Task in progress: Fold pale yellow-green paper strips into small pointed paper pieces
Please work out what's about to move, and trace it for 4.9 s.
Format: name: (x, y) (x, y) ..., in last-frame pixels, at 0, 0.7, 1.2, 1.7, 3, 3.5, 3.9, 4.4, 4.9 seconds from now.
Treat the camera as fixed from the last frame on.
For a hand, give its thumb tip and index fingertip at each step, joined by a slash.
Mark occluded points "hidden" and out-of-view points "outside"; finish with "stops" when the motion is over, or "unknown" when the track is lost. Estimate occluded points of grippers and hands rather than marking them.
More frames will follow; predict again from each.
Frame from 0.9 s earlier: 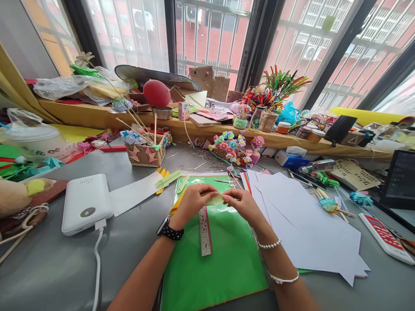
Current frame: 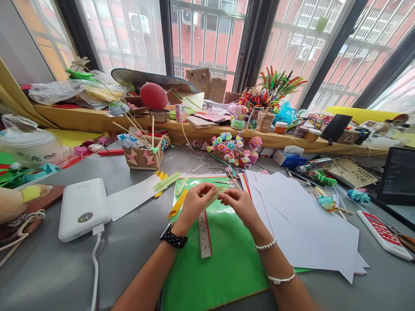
right hand: (221, 195)/(219, 199) (225, 192)/(224, 195) (228, 191)/(228, 189) (225, 192)/(224, 196) (228, 190)/(227, 189) (227, 190)/(225, 189) (227, 189)/(225, 192) stops

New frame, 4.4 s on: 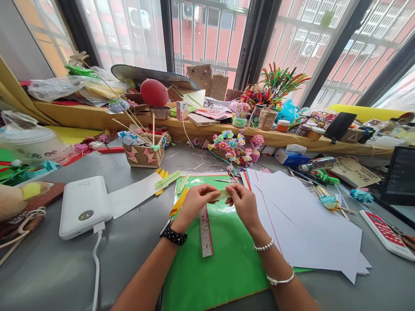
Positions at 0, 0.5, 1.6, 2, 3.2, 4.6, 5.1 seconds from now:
pale yellow-green paper strip: (222, 195) (221, 196) (221, 202) (222, 193) (221, 187) (213, 191) (208, 187)
left hand: (221, 193)/(220, 194) (220, 193)/(221, 194) (224, 201)/(224, 206) (219, 192)/(222, 189) (216, 189)/(215, 182) (209, 182)/(213, 181) (197, 177)/(200, 174)
right hand: (227, 187)/(226, 193) (227, 190)/(226, 192) (227, 191)/(228, 183) (230, 190)/(228, 185) (230, 189)/(230, 182) (217, 197)/(217, 204) (221, 195)/(218, 195)

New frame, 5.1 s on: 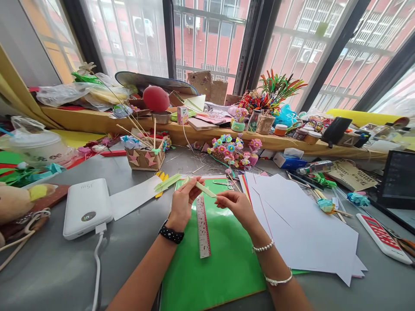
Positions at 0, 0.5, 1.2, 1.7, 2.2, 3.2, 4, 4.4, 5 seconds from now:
pale yellow-green paper strip: (206, 190) (207, 191) (212, 190) (212, 190) (212, 190) (215, 189) (218, 195) (218, 195) (217, 200)
left hand: (196, 179)/(199, 177) (196, 182)/(199, 179) (204, 182)/(205, 180) (204, 182)/(206, 181) (211, 187)/(211, 186) (217, 191)/(210, 178) (215, 194)/(212, 186) (215, 195)/(212, 188) (217, 199)/(213, 191)

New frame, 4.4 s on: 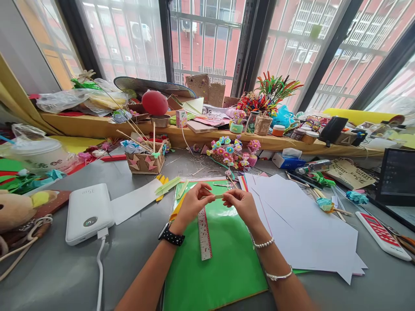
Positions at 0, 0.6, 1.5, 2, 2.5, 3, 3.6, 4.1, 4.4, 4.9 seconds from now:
pale yellow-green paper strip: (218, 197) (217, 202) (174, 179) hidden hidden hidden hidden hidden hidden hidden
stack of white paper sheets: (302, 225) (302, 225) (302, 225) (307, 225) (306, 224) (307, 224) (307, 225) (309, 224) stops
left hand: (215, 197)/(212, 190) (217, 201)/(213, 193) (169, 182)/(170, 175) (185, 186)/(183, 176) (188, 187)/(186, 178) stops
right hand: (224, 195)/(223, 196) (221, 199)/(220, 202) (227, 194)/(225, 196) (248, 198)/(257, 186) (253, 196)/(255, 185) (253, 193)/(249, 189) (253, 194)/(255, 182) (252, 193)/(257, 193) (250, 194)/(255, 192) (255, 191)/(252, 184)

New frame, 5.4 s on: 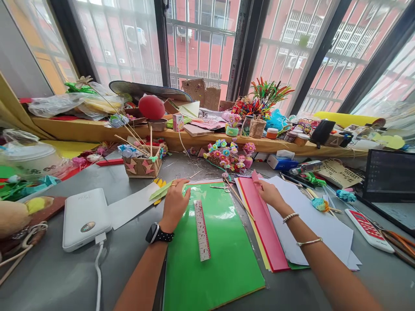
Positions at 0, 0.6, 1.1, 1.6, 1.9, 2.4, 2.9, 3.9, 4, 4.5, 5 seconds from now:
pink paper sheet: (261, 218) (260, 214) (264, 218) (266, 205) (266, 218) (265, 216) (261, 200) (218, 211) (218, 219) (211, 226) (211, 224)
stack of white paper sheets: (306, 223) (309, 228) (312, 226) (313, 225) (314, 225) (315, 225) (315, 226) (309, 226) stops
left hand: (190, 189)/(191, 182) (260, 206)/(259, 210) (264, 194)/(264, 200) (265, 193)/(266, 198) (265, 195)/(262, 202) (260, 192)/(258, 202) (259, 168)/(262, 173) (196, 184)/(201, 184) (199, 187)/(204, 188) (194, 182)/(206, 188) (202, 183)/(205, 184)
right hand: (260, 189)/(254, 183) (259, 191)/(257, 186) (260, 186)/(259, 179) (270, 183)/(269, 179) (258, 190)/(264, 177) (265, 191)/(265, 178) (261, 192)/(263, 181) (240, 195)/(235, 191) (240, 195)/(235, 191) (227, 217)/(211, 198) (214, 215)/(214, 186)

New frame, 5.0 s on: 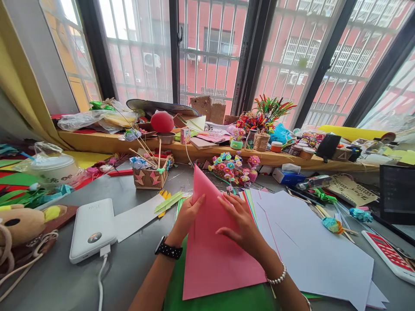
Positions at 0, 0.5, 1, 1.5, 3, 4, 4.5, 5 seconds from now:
pink paper sheet: (216, 240) (219, 221) (231, 207) (228, 194) (228, 197) (229, 196) (231, 197) (233, 195)
left hand: (208, 196)/(210, 197) (223, 186)/(227, 194) (227, 180)/(229, 183) (219, 178)/(228, 176) (224, 190)/(228, 187) (223, 189)/(229, 188) (225, 194)/(231, 192) (231, 192)/(234, 194)
right hand: (218, 231)/(219, 199) (238, 177)/(231, 170) (253, 170)/(247, 159) (247, 183)/(248, 171) (242, 185)/(241, 181) (242, 186)/(241, 181) (246, 184)/(246, 179) (248, 184)/(249, 180)

